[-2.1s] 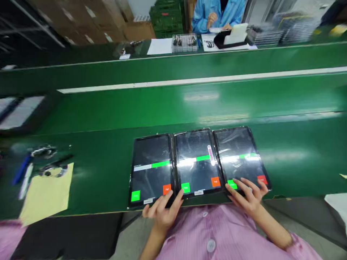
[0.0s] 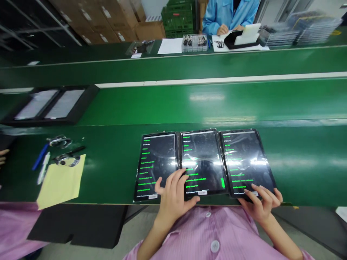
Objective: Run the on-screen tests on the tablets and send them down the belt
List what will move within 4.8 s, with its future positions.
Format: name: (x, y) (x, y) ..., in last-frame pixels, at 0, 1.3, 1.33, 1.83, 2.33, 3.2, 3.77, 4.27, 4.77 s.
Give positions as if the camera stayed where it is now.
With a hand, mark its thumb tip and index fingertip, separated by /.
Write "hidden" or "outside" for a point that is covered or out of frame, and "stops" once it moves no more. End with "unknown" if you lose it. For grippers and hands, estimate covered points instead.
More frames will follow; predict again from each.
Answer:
left hand: (198, 198)/(189, 176) (129, 117)/(155, 125) (129, 117)/(154, 125) (129, 117)/(155, 125) (133, 117)/(156, 124) (129, 121)/(152, 127) unknown
right hand: (239, 195)/(243, 191) (197, 187)/(200, 164) (198, 187)/(200, 164) (200, 189)/(201, 172) (195, 188)/(198, 173) (211, 164)/(199, 169) (268, 139)/(259, 137) (273, 122)/(273, 121) (258, 132)/(254, 134)

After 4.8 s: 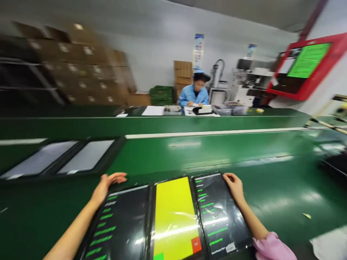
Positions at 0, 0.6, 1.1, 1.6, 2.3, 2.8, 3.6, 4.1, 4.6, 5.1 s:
row of three black tablets: (175, 219) (175, 219) (175, 219) (175, 219) (175, 219) (175, 219) (173, 219) (215, 166) (223, 145) (223, 145)
black foam tray with two tablets: (65, 157) (65, 157) (65, 157) (65, 157) (65, 157) (65, 157) (65, 157) (65, 157) (127, 152) (129, 163)
left hand: (124, 168)/(129, 177) (151, 188)/(151, 185) (151, 189)/(150, 185) (151, 189)/(151, 186) (185, 188)/(191, 182) (188, 186)/(191, 183) outside/(80, 259) (174, 181)/(179, 183) (166, 170)/(165, 166) (141, 193)/(143, 191)
right hand: (223, 174)/(223, 177) (226, 178)/(224, 178) (184, 254)/(182, 222) (228, 178)/(225, 178) (226, 181)/(223, 179) (227, 181)/(226, 178) (261, 235)/(254, 242) (248, 179)/(256, 181) (229, 163)/(232, 161) (223, 174)/(222, 174)

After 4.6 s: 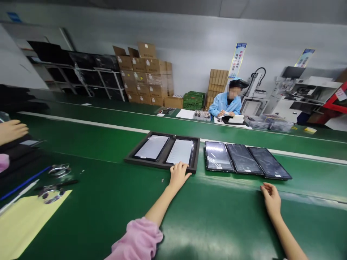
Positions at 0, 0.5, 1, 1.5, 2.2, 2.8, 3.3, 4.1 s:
black foam tray with two tablets: (166, 150) (164, 159) (180, 222) (193, 229) stops
left hand: (190, 173)/(190, 169) (167, 189)/(169, 188) outside (167, 226)/(156, 205) (135, 228)/(141, 210) (143, 228)/(139, 208) (147, 244)/(147, 217) (189, 200)/(186, 200)
right hand: (262, 187)/(265, 186) (253, 199)/(251, 198) (230, 210)/(231, 201) outside/(196, 235) (217, 252)/(214, 235) (241, 222)/(235, 202) (234, 224)/(228, 211) (228, 202)/(225, 200)

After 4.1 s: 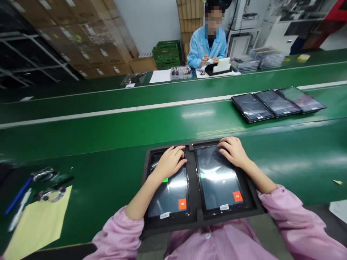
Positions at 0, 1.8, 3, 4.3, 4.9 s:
right hand: (220, 150)/(217, 149) (225, 139)/(225, 142) (214, 149)/(224, 144) (236, 157)/(230, 153) (228, 164)/(223, 164)

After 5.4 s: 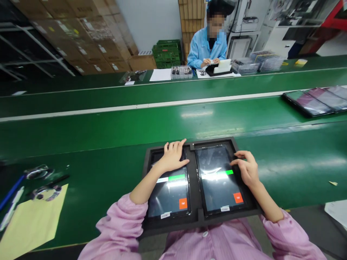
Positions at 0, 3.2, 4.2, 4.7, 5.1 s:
left hand: (187, 158)/(185, 140) (156, 159)/(159, 156) (154, 159)/(162, 152) (157, 185)/(170, 151) (157, 186)/(170, 151)
right hand: (238, 160)/(229, 165) (196, 152)/(202, 149) (213, 187)/(212, 177) (222, 200)/(215, 187) (233, 190)/(223, 180)

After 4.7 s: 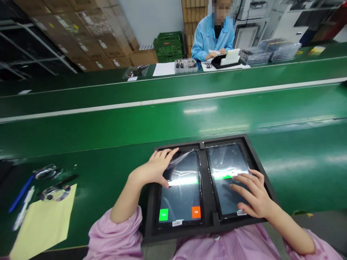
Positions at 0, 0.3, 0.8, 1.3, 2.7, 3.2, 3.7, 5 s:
black foam tray with two tablets: (207, 184) (207, 184) (207, 184) (207, 184) (207, 184) (207, 184) (207, 184) (211, 164)
left hand: (166, 185)/(178, 149) (166, 186)/(178, 149) (159, 214)/(184, 174) (202, 169)/(199, 159) (202, 166)/(201, 156) (149, 130)/(149, 130) (159, 140)/(163, 141) (156, 140)/(160, 141)
right hand: (240, 204)/(230, 188) (252, 194)/(237, 182) (233, 213)/(225, 214) (250, 158)/(239, 150) unknown

